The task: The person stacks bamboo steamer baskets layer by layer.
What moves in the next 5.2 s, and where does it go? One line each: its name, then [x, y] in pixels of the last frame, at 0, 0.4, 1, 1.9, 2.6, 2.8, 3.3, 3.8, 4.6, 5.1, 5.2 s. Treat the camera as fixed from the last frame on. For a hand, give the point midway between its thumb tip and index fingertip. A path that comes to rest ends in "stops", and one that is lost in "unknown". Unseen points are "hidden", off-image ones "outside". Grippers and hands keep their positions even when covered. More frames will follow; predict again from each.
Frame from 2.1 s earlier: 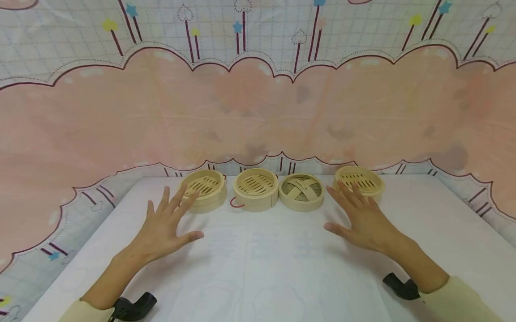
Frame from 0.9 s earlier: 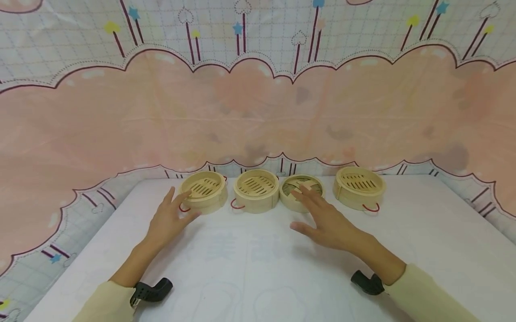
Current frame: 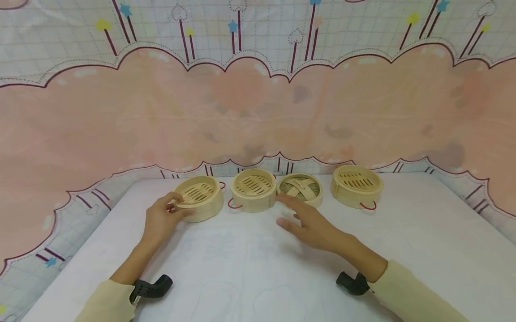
bamboo steamer basket with red handles: [198, 198] [196, 197] [212, 205] [229, 217] [248, 241] [249, 248] stops
left hand: [183, 205] [177, 204] [188, 213] [200, 226] [220, 246] [220, 252] [222, 253] [218, 246] stops
right hand: [270, 209] [254, 215] [243, 204] [245, 210] [265, 238] [266, 246] [268, 247] [269, 245] [267, 239] [264, 207] [264, 204]

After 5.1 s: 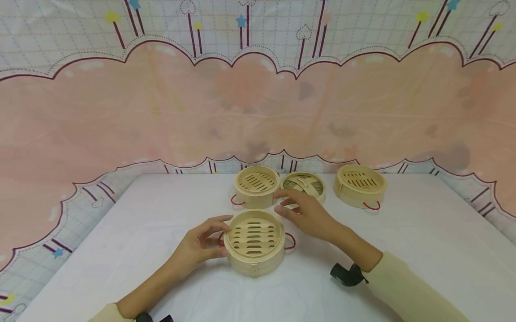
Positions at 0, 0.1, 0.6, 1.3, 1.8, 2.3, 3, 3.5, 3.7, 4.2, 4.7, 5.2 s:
right hand: [269, 203] [269, 200] [265, 192] [263, 195] [262, 199] [259, 198] [257, 197] [258, 193] [261, 191] [268, 187] [269, 196] [267, 201]

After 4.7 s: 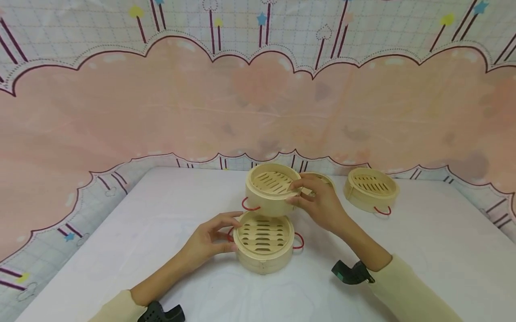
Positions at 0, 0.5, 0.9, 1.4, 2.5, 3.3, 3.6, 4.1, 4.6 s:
bamboo steamer basket with red handles: [264, 241] [265, 241] [265, 242] [265, 244] [266, 246] [266, 250] stops
bamboo steamer basket with red handles: [273, 190] [272, 193] [270, 199] [269, 202] [269, 206] [268, 211] stops
left hand: [234, 236] [235, 231] [232, 225] [232, 224] [238, 229] stops
right hand: [284, 196] [282, 200] [280, 203] [280, 205] [279, 211] [280, 213] [281, 214] [285, 212] [286, 211]

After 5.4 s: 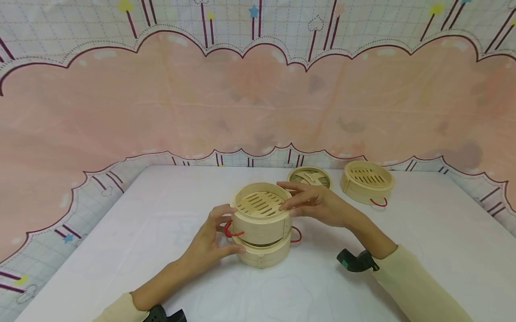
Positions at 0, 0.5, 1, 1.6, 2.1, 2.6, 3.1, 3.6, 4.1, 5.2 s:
left hand: [234, 231] [239, 227] [238, 227] [238, 230] [239, 229] [237, 224] [234, 223] [230, 221] [228, 217] [239, 220]
right hand: [281, 211] [284, 209] [283, 212] [285, 217] [283, 205] [284, 199] [283, 201] [283, 201] [282, 203] [286, 204]

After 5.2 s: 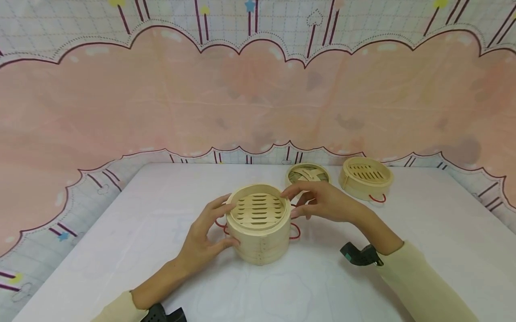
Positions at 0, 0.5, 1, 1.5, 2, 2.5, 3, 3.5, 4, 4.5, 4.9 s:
right hand: [282, 207] [284, 206] [284, 209] [285, 212] [284, 210] [284, 208] [284, 207] [315, 172] [361, 170] [371, 178] [372, 185]

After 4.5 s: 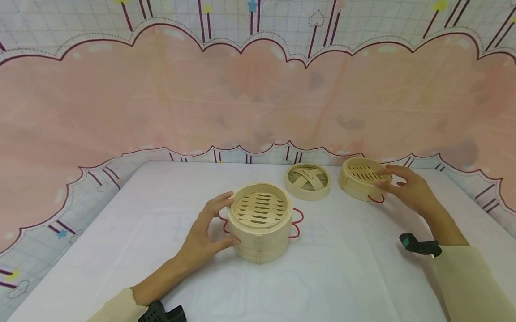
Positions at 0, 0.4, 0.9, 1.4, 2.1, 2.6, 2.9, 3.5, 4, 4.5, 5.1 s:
bamboo steamer basket with red handles: [365, 180] [364, 180] [364, 180] [363, 179] [361, 165] [355, 160] [349, 159] [336, 159] [321, 157] [306, 164] [294, 176]
right hand: [370, 177] [371, 184] [371, 184] [370, 184] [371, 171] [366, 167] [362, 166] [350, 166] [337, 162] [326, 168] [314, 179]

